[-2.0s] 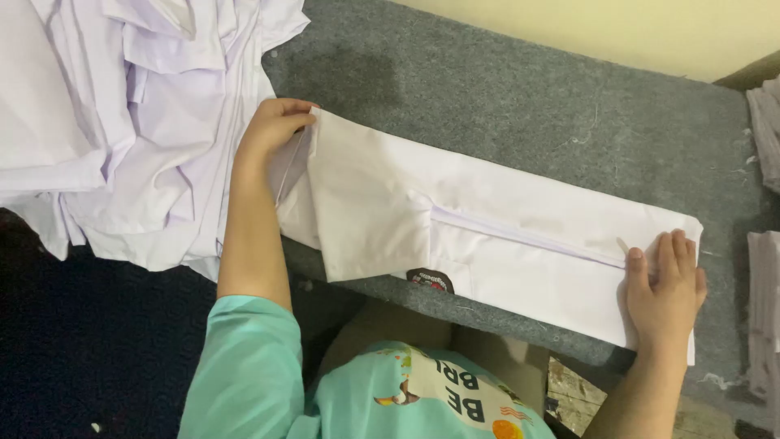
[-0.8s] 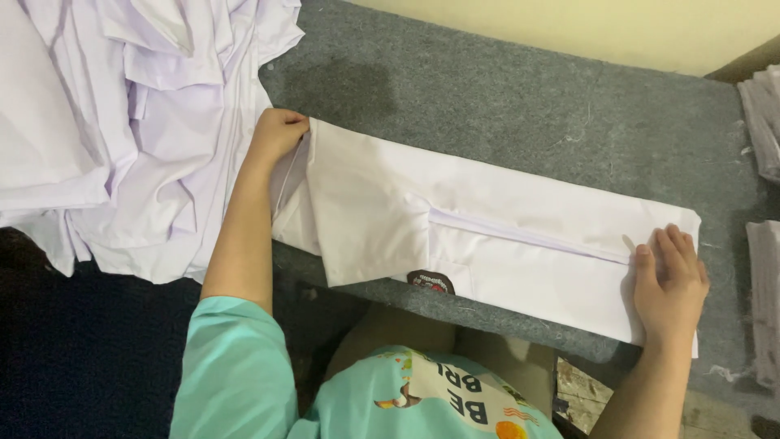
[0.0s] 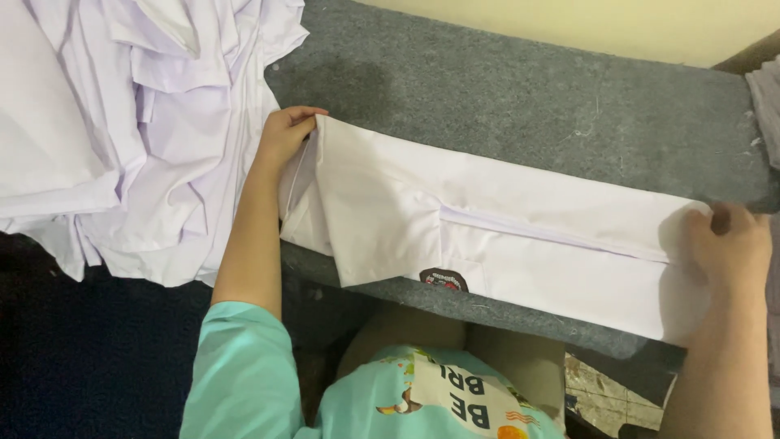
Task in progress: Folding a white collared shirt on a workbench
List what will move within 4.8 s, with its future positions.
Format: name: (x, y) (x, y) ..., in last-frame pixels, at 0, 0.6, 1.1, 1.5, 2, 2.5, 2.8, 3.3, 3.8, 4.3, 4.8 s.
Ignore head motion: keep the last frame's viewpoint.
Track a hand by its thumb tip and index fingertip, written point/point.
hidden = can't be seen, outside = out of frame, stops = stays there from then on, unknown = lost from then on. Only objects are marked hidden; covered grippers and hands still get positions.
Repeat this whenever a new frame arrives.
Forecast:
left hand: (316, 121)/(327, 114) (316, 122)/(328, 115) (317, 123)/(325, 116) (277, 144)/(280, 139) (291, 225)/(283, 231) (287, 225)/(275, 217) (296, 208)/(284, 196) (406, 220)/(397, 179) (370, 203)/(342, 168) (420, 171)/(391, 143) (384, 168)/(361, 146)
right hand: (700, 216)/(706, 217) (701, 212)/(718, 209) (697, 210)/(715, 211) (705, 212)/(715, 208) (700, 209)/(704, 222) (706, 206)/(712, 216) (709, 182)/(730, 177) (397, 223)/(390, 181) (406, 225)/(396, 185) (431, 190)/(426, 165) (426, 194)/(426, 158)

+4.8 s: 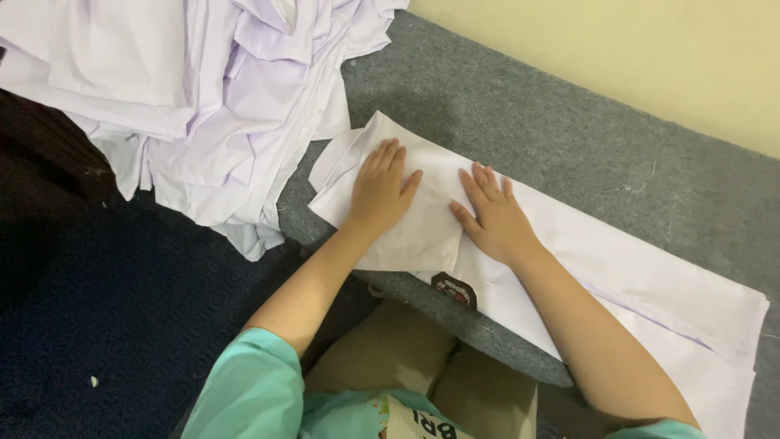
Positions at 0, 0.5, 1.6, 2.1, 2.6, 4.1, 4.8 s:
white collared shirt with badge: (529, 256) (529, 257) (527, 253) (528, 254) (520, 250) (518, 246) (511, 248)
left hand: (420, 175)/(404, 151) (408, 175)/(388, 145) (430, 179)/(424, 151) (415, 152)/(406, 133) (344, 217)/(379, 206) (380, 174)/(372, 180) (420, 200)/(427, 180)
right hand: (453, 207)/(463, 176) (438, 230)/(435, 189) (440, 217)/(443, 179) (446, 219)/(451, 183) (461, 243)/(433, 223) (469, 206)/(479, 224) (429, 220)/(433, 182)

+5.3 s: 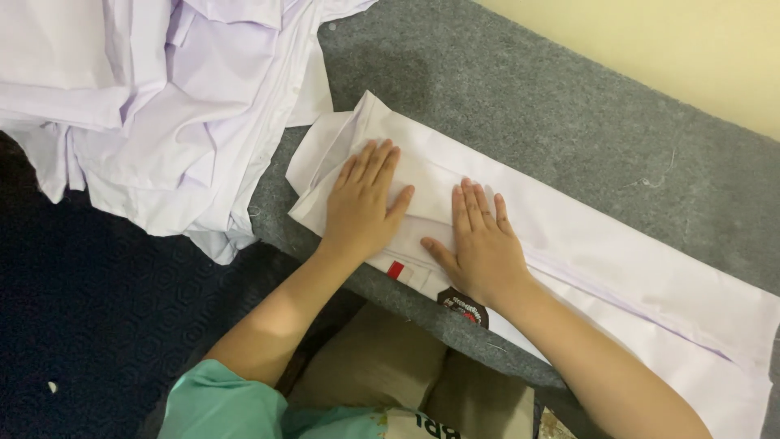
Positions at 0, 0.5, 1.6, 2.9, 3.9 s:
left hand: (410, 192)/(397, 153) (400, 187)/(388, 150) (397, 185)/(388, 152) (396, 184)/(390, 148) (321, 168)/(302, 173)
right hand: (420, 243)/(457, 193) (408, 233)/(420, 177) (586, 264)/(603, 237) (754, 318)/(778, 301) (744, 352)/(742, 384)

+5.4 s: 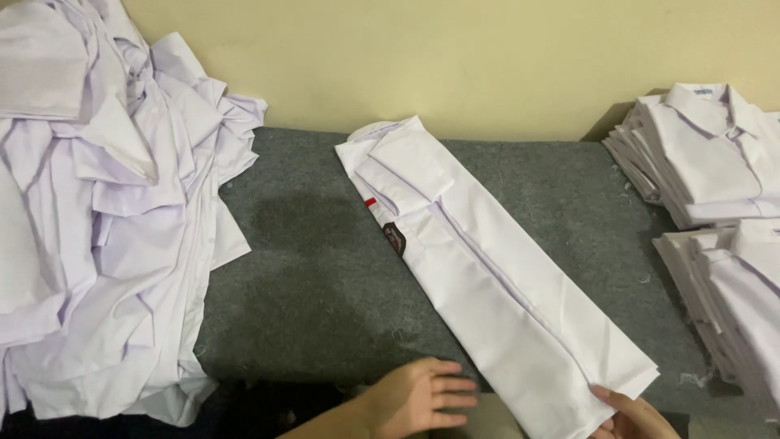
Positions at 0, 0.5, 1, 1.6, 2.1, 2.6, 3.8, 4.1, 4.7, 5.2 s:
white collared shirt with badge: (494, 278) (443, 292) (431, 295) (423, 295) (419, 279) stops
left hand: (449, 358)/(463, 368) (417, 384)/(424, 367) (399, 425)/(403, 406) outside/(370, 423) (356, 234)/(351, 232) (371, 164)/(375, 156) (421, 178)/(416, 154) (422, 183)/(412, 157) (423, 178)/(386, 154) (417, 171)/(390, 148)
right hand: (595, 387)/(581, 371) outside (509, 421)/(506, 425) outside (499, 277)/(491, 290) (458, 164)/(459, 158) (422, 165)/(419, 156) (421, 166)/(422, 153) (441, 168)/(445, 157) (425, 161)/(436, 147)

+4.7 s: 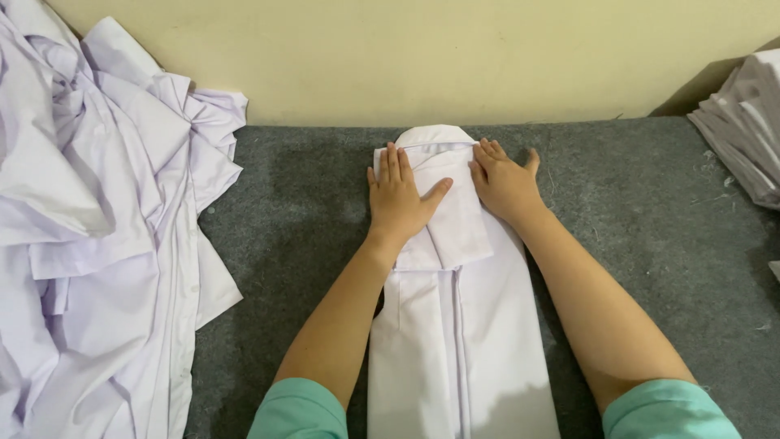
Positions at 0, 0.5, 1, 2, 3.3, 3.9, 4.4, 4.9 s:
left hand: (450, 185)/(400, 153) (443, 176)/(405, 144) (441, 178)/(405, 148) (427, 172)/(390, 150) (385, 159)/(371, 154) (379, 155)/(378, 149) (382, 175)/(389, 167) (382, 163)/(391, 155)
right hand: (472, 166)/(476, 148) (452, 164)/(465, 140) (451, 168)/(464, 145) (470, 160)/(488, 142) (479, 154)/(493, 133) (501, 148)/(506, 147) (499, 169)/(497, 160) (502, 157)/(501, 148)

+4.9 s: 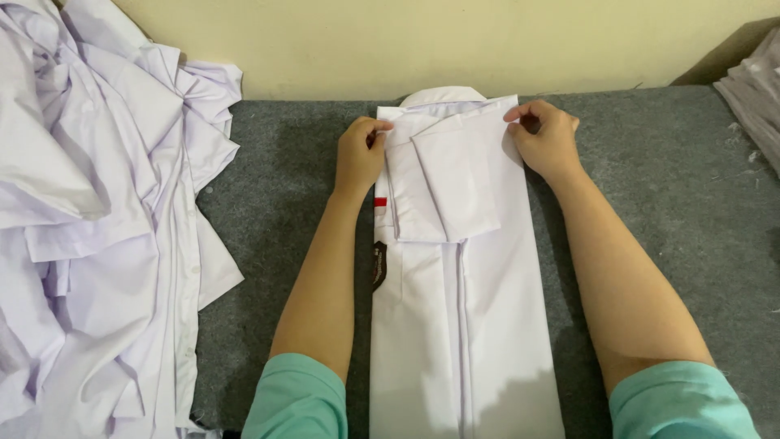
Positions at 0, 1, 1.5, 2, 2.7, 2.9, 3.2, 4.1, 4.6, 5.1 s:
white collared shirt with badge: (461, 293) (463, 286) (462, 283) (461, 270) (458, 324) (456, 324) (455, 332) (457, 354) (459, 306) (456, 327)
left hand: (383, 137)/(393, 128) (397, 143)/(398, 127) (444, 170)/(439, 129) (447, 165)/(437, 128) outside outside outside outside (399, 364)/(428, 365) outside
right hand: (509, 129)/(509, 120) (514, 130)/(511, 125) (445, 157)/(445, 131) (446, 159)/(446, 129) outside/(461, 429) outside outside outside (544, 342)/(509, 366) outside

